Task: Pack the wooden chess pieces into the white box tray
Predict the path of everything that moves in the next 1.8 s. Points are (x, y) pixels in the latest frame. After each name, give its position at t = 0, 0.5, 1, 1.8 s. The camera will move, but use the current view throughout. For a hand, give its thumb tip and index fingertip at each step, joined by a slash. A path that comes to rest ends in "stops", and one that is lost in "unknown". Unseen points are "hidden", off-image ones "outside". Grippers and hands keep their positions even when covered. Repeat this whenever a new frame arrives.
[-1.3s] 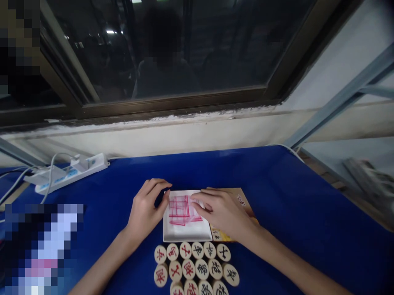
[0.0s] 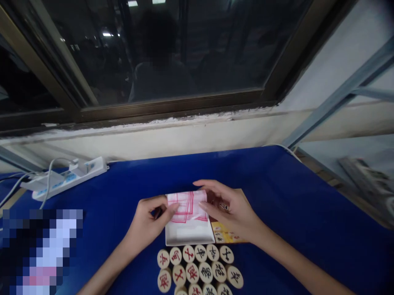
left hand: (176, 203)/(171, 218) (175, 207)/(171, 221) (167, 202)/(177, 207) (173, 206)/(173, 213)
right hand: (199, 204)/(195, 194) (201, 203)/(210, 212) (208, 205)/(194, 205) (201, 207)/(206, 215)

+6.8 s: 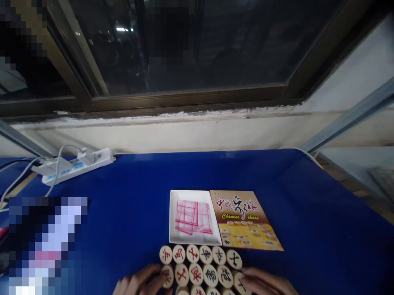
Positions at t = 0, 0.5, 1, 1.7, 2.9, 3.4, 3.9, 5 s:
wooden chess piece with red elephant character: hidden hidden (181, 253) (176, 233) stops
wooden chess piece with black soldier character: hidden hidden (216, 255) (211, 234) stops
wooden chess piece with red soldier character: hidden hidden hidden hidden (163, 268) (166, 270) (172, 273) (188, 230)
wooden chess piece with black horse character: hidden hidden hidden hidden (233, 275) (235, 276) (239, 277) (201, 233)

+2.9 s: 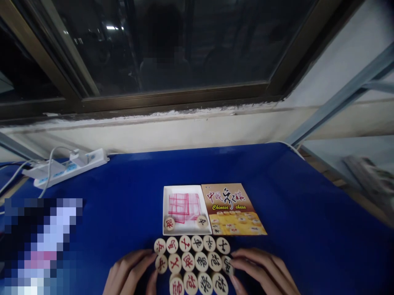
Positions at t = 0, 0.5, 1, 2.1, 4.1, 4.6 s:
wooden chess piece with red soldier character: (161, 264) (162, 262) (164, 256) (180, 223) stops
wooden chess piece with black horse character: (227, 265) (226, 262) (224, 257) (192, 224) stops
wooden chess piece with red soldier character: (160, 247) (160, 247) hidden hidden (165, 237) (183, 233)
wooden chess piece with black advisor character: (223, 245) (223, 245) hidden hidden (219, 238) (196, 237)

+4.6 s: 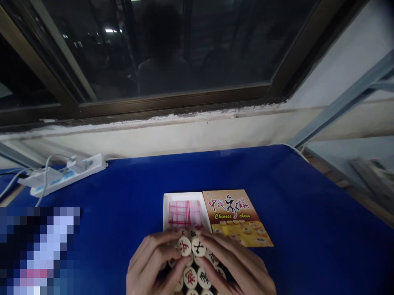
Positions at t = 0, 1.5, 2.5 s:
wooden chess piece with red soldier character: (184, 246) (181, 219) hidden
wooden chess piece with black advisor character: (198, 247) (198, 221) hidden
left hand: (179, 252)/(182, 258) (163, 232)/(169, 221) (189, 225)/(189, 219)
right hand: (211, 251)/(199, 239) (212, 239)/(200, 230) (191, 216)/(192, 214)

